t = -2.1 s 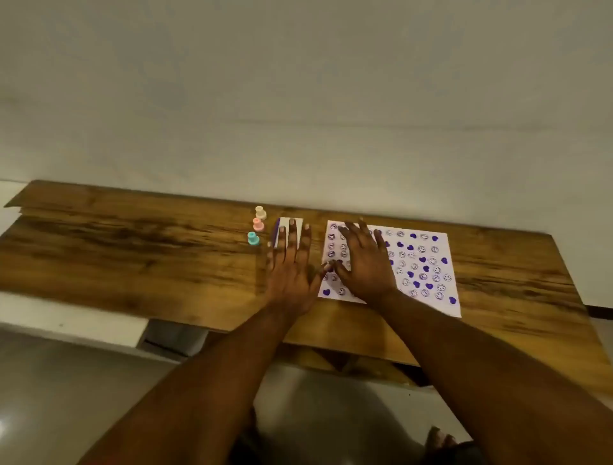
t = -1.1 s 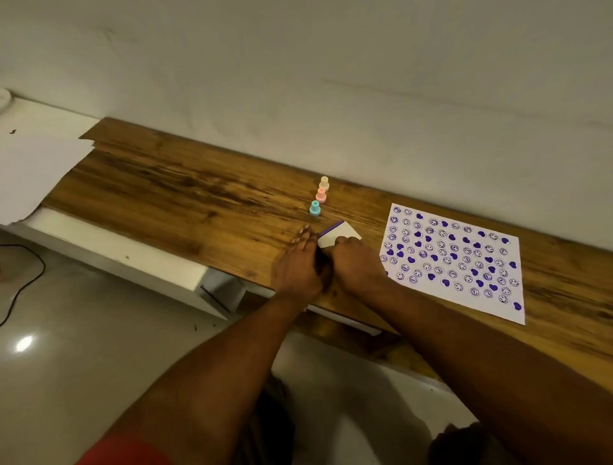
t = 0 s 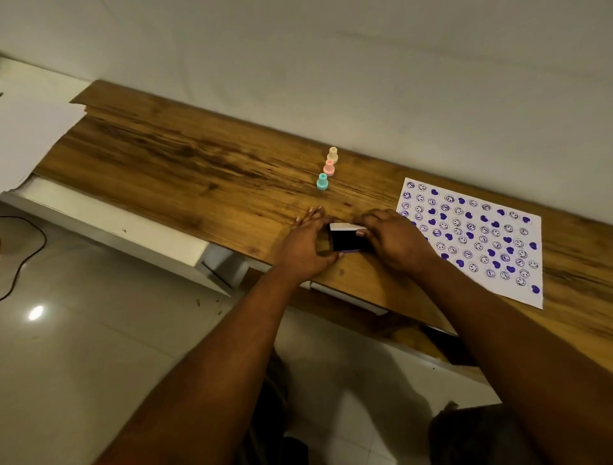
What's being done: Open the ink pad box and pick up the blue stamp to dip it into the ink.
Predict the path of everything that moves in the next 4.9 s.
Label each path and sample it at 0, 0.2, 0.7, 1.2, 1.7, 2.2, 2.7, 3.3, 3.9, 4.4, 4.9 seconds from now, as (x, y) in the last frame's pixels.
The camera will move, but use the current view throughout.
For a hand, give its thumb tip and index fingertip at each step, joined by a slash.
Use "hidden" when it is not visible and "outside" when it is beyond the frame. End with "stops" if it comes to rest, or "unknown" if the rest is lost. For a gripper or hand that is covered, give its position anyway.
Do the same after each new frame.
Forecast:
purple ink pad box with white lid: (350, 238) (352, 230) (352, 225) (351, 224) (350, 224) (349, 230) (349, 230) (349, 230) (349, 230) (349, 230) (354, 227)
blue stamp: (322, 181) (322, 181) (322, 181) (322, 181) (322, 181) (326, 191) (336, 202) (344, 214) (360, 217) (360, 221) (365, 180)
round blue stamp cap: hidden hidden hidden hidden hidden hidden (332, 206) (339, 217) (317, 217) stops
left hand: (340, 252)/(331, 216) (342, 252)/(328, 209) (344, 251)/(330, 210) (344, 250)/(333, 210) (347, 247)/(333, 209) (332, 221)/(321, 202) (341, 213)/(334, 197) (344, 228)/(339, 211) (322, 224)/(317, 207) (338, 225)/(326, 196) (355, 248)/(345, 219)
right hand: (360, 230)/(353, 220) (363, 212)/(357, 212) (358, 204)/(352, 197) (354, 207)/(350, 197) (338, 181)/(335, 165) (325, 187)/(326, 178) (337, 197)/(338, 193) (350, 212)/(346, 206) (362, 217)/(362, 210) (361, 222)/(362, 213) (366, 182)/(368, 171)

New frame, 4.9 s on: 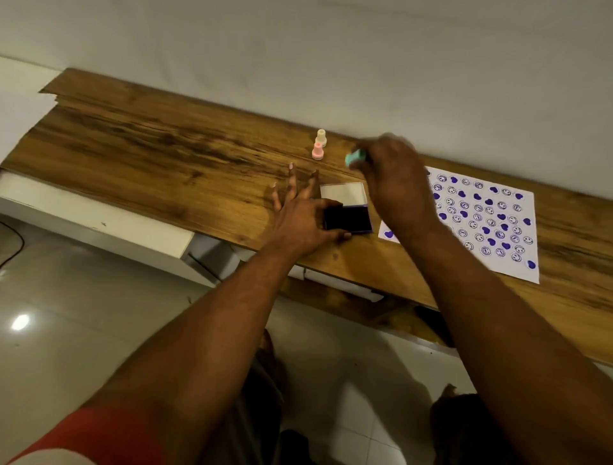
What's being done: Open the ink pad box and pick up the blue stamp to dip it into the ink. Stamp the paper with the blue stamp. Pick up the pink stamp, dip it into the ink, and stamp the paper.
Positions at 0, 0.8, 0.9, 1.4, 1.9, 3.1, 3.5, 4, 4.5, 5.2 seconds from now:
blue stamp: (355, 157) (348, 218) (354, 212) (445, 237) (437, 237) (442, 242) (474, 210) (398, 186) (330, 190) (312, 204)
left hand: (348, 231)/(336, 203) (350, 232)/(338, 203) (352, 232)/(340, 201) (426, 243)/(420, 207) (428, 243)/(417, 217) (427, 244)/(419, 217) (426, 244)/(418, 214) (335, 190)/(322, 172) (312, 207)/(305, 196) (313, 215)/(306, 201)
right hand: (357, 158)/(358, 147) (351, 222)/(349, 207) (358, 212)/(356, 201) (444, 240)/(446, 231) (437, 241)/(438, 227) (440, 246)/(439, 234) (473, 210)/(468, 215) (400, 183)/(396, 181) (328, 193)/(328, 181) (315, 204)/(309, 196)

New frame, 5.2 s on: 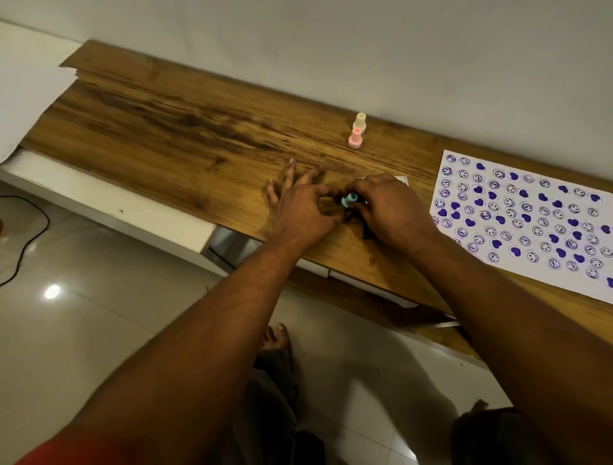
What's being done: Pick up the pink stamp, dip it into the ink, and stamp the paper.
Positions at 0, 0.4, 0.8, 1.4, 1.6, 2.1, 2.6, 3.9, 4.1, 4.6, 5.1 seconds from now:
purple ink pad box with white lid: (374, 213) (374, 213) (374, 213) (374, 213) (374, 213) (374, 213) (374, 213) (374, 213) (374, 213) (387, 206) (383, 204)
blue stamp: (350, 199) (351, 200) (339, 194) (341, 185) stops
pink stamp: (355, 138) (355, 138) (355, 138) (355, 138) (353, 136) (320, 150) (350, 184) (402, 200) (401, 206) (439, 116) (392, 216)
round pink stamp cap: hidden hidden hidden hidden hidden hidden (345, 189) (333, 205) hidden hidden hidden
left hand: (349, 212)/(341, 195) (348, 212)/(340, 194) (323, 203)/(323, 183) (318, 190)/(314, 168) (316, 189)/(313, 167) (323, 174)/(307, 156) (349, 198)/(343, 177) (338, 207)/(326, 183) (382, 230)/(364, 197) (394, 232)/(374, 200) (395, 232)/(374, 202)
right hand: (352, 199)/(345, 190) (355, 206)/(350, 186) (337, 196)/(338, 183) (359, 139)/(366, 121) (353, 138)/(359, 132) (318, 148)/(322, 142) (350, 182)/(348, 175) (402, 202)/(400, 191) (401, 209)/(401, 200) (441, 120)/(442, 107) (396, 221)/(393, 209)

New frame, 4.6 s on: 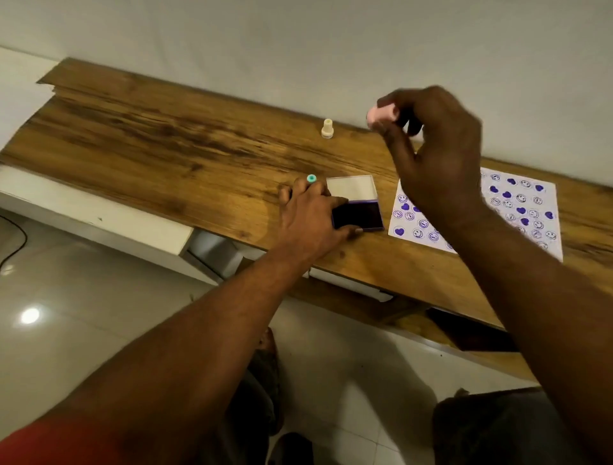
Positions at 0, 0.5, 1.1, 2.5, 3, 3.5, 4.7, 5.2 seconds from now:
pink stamp: (382, 116) (359, 212) (437, 184) (479, 238) (474, 244) (474, 244) (397, 181) (324, 195)
left hand: (361, 226)/(342, 198) (361, 226)/(343, 200) (366, 220)/(348, 183) (462, 245)/(454, 214) (460, 245)/(453, 214) (458, 245)/(452, 214) (356, 211)/(342, 212) (307, 202)/(298, 186)
right hand: (383, 119)/(384, 108) (362, 215)/(360, 205) (432, 184)/(432, 180) (477, 238)/(475, 230) (473, 246)/(472, 239) (473, 244)/(472, 239) (393, 179)/(399, 173) (322, 197)/(323, 184)

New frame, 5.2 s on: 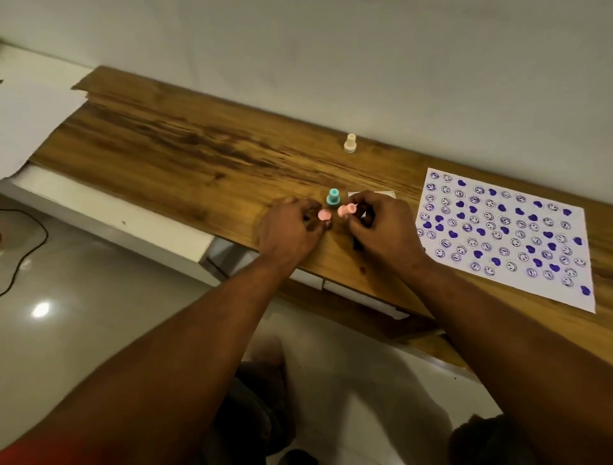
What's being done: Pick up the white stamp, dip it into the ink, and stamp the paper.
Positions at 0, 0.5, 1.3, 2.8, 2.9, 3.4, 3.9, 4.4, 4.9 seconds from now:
pink stamp: (347, 210) (337, 217) (332, 219) (309, 199) stops
white stamp: (351, 143) (351, 143) (351, 143) (350, 146) (354, 149) (390, 216) (374, 220) (372, 221) (387, 218)
round white stamp cap: hidden hidden hidden hidden hidden (381, 221) (366, 224) (329, 226) (326, 225)
left hand: (329, 216)/(319, 199) (335, 225)/(329, 206) (331, 224)/(326, 205) (318, 208)/(294, 174) (317, 204)/(294, 172) (377, 229)/(375, 207) (370, 234)/(365, 216) (334, 234)/(328, 217) (352, 229)/(336, 198)
right hand: (345, 212)/(346, 199) (340, 218)/(337, 206) (341, 223)/(335, 204) (356, 149)/(356, 137) (360, 151)/(362, 143) (386, 218)/(388, 214) (372, 220)/(370, 215) (371, 225)/(368, 213) (384, 217)/(384, 210)

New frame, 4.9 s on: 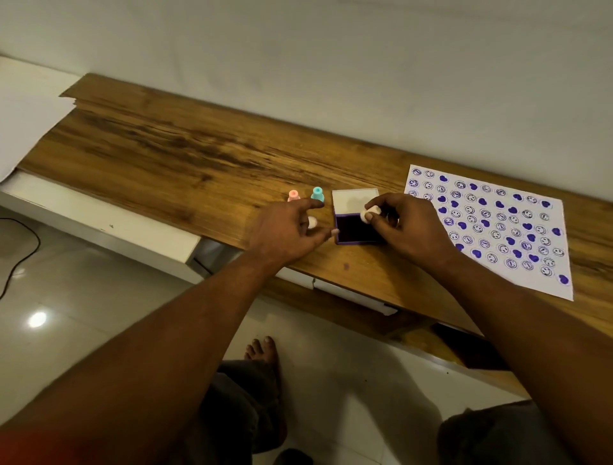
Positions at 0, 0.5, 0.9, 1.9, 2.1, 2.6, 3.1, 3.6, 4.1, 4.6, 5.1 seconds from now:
white stamp: (371, 214) (372, 223) (371, 170) (430, 197) (521, 243) (520, 264) (514, 262) (509, 264) (505, 265) (600, 228) (551, 215)
left hand: (336, 226)/(320, 195) (364, 234)/(349, 201) (361, 233)/(349, 205) (364, 232)/(353, 199) (391, 233)/(379, 196) (487, 262)/(480, 224) (487, 266)/(482, 233) (489, 267)/(484, 232) (485, 266)/(479, 233) (486, 266)/(480, 231) (489, 250)/(479, 221)
right hand: (367, 213)/(367, 206) (370, 222)/(372, 214) (376, 171)/(374, 159) (423, 198)/(425, 191) (508, 238)/(509, 235) (511, 267)/(510, 258) (505, 265)/(504, 253) (504, 266)/(500, 256) (500, 265)/(498, 258) (583, 227)/(580, 233) (543, 211)/(535, 214)

